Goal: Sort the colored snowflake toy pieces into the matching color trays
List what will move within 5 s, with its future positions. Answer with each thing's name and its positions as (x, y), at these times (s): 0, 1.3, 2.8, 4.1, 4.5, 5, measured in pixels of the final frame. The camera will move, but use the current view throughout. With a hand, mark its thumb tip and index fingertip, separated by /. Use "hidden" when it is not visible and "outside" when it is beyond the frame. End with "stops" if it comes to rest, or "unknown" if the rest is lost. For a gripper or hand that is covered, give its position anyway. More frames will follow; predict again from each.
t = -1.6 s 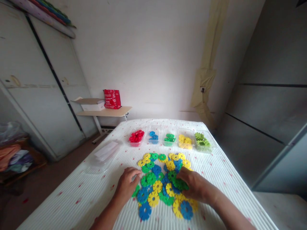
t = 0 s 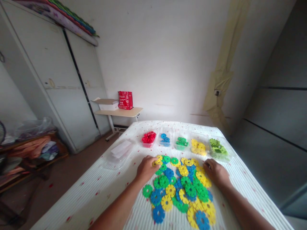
small bunch of yellow snowflake pieces: (158, 161) (159, 157) (160, 154) hidden hidden hidden
left hand: (158, 165)/(159, 160) (158, 162)/(159, 155) (160, 157)/(161, 148) (147, 164)/(151, 163) stops
right hand: (205, 164)/(205, 167) (205, 164)/(205, 167) (212, 166)/(211, 170) (211, 167)/(210, 170) (206, 178)/(203, 176) (205, 196)/(195, 184)

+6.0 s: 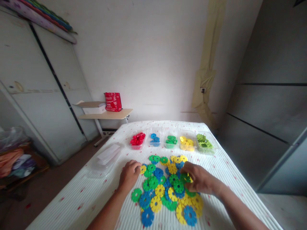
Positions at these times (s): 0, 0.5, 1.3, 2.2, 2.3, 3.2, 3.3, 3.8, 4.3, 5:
small bunch of green snowflake pieces: (186, 178) (179, 185) (170, 139) hidden hidden hidden hidden hidden hidden hidden
blue snowflake piece: hidden hidden hidden hidden hidden (144, 166) (150, 167) (149, 158) (149, 150) (154, 138)
yellow snowflake piece: (143, 169) (143, 169) (143, 169) (142, 170) (142, 170) (140, 171) (140, 171) (139, 172) stops
left hand: (138, 168)/(142, 167) (138, 168)/(142, 167) (138, 168)/(142, 167) (143, 169)/(144, 165) (143, 171)/(145, 165) (146, 170)/(147, 162) (151, 171)/(153, 162) (157, 177)/(161, 170) (146, 149)/(150, 147) (148, 142)/(151, 141)
right hand: (190, 187)/(183, 178) (181, 196)/(176, 184) (172, 144)/(171, 141) (192, 159)/(192, 163) stops

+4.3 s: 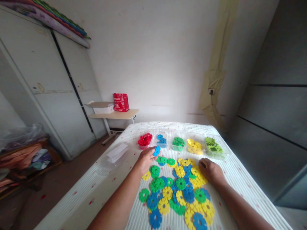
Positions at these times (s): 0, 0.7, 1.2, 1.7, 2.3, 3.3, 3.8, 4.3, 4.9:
blue snowflake piece: (157, 151) (161, 139) hidden hidden hidden hidden hidden hidden hidden
green snowflake piece: (171, 162) (171, 162) (171, 162) (171, 162) (171, 162) (172, 162) (172, 160) (174, 142) hidden
left hand: (154, 149)/(157, 148) (155, 143)/(158, 142) (152, 169)/(152, 163) (155, 174)/(157, 166) (159, 165)/(161, 157) (171, 164)/(174, 160) (172, 163)/(174, 159) (174, 143)/(175, 139) (161, 163)/(161, 157)

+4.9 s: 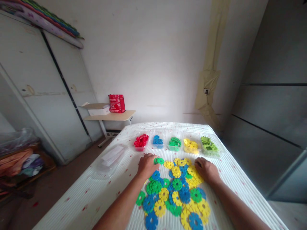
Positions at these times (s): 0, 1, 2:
green snowflake piece: (159, 161) (155, 159) (171, 141)
left hand: (157, 164)/(158, 158) (154, 162)/(155, 154) (170, 138)/(167, 131)

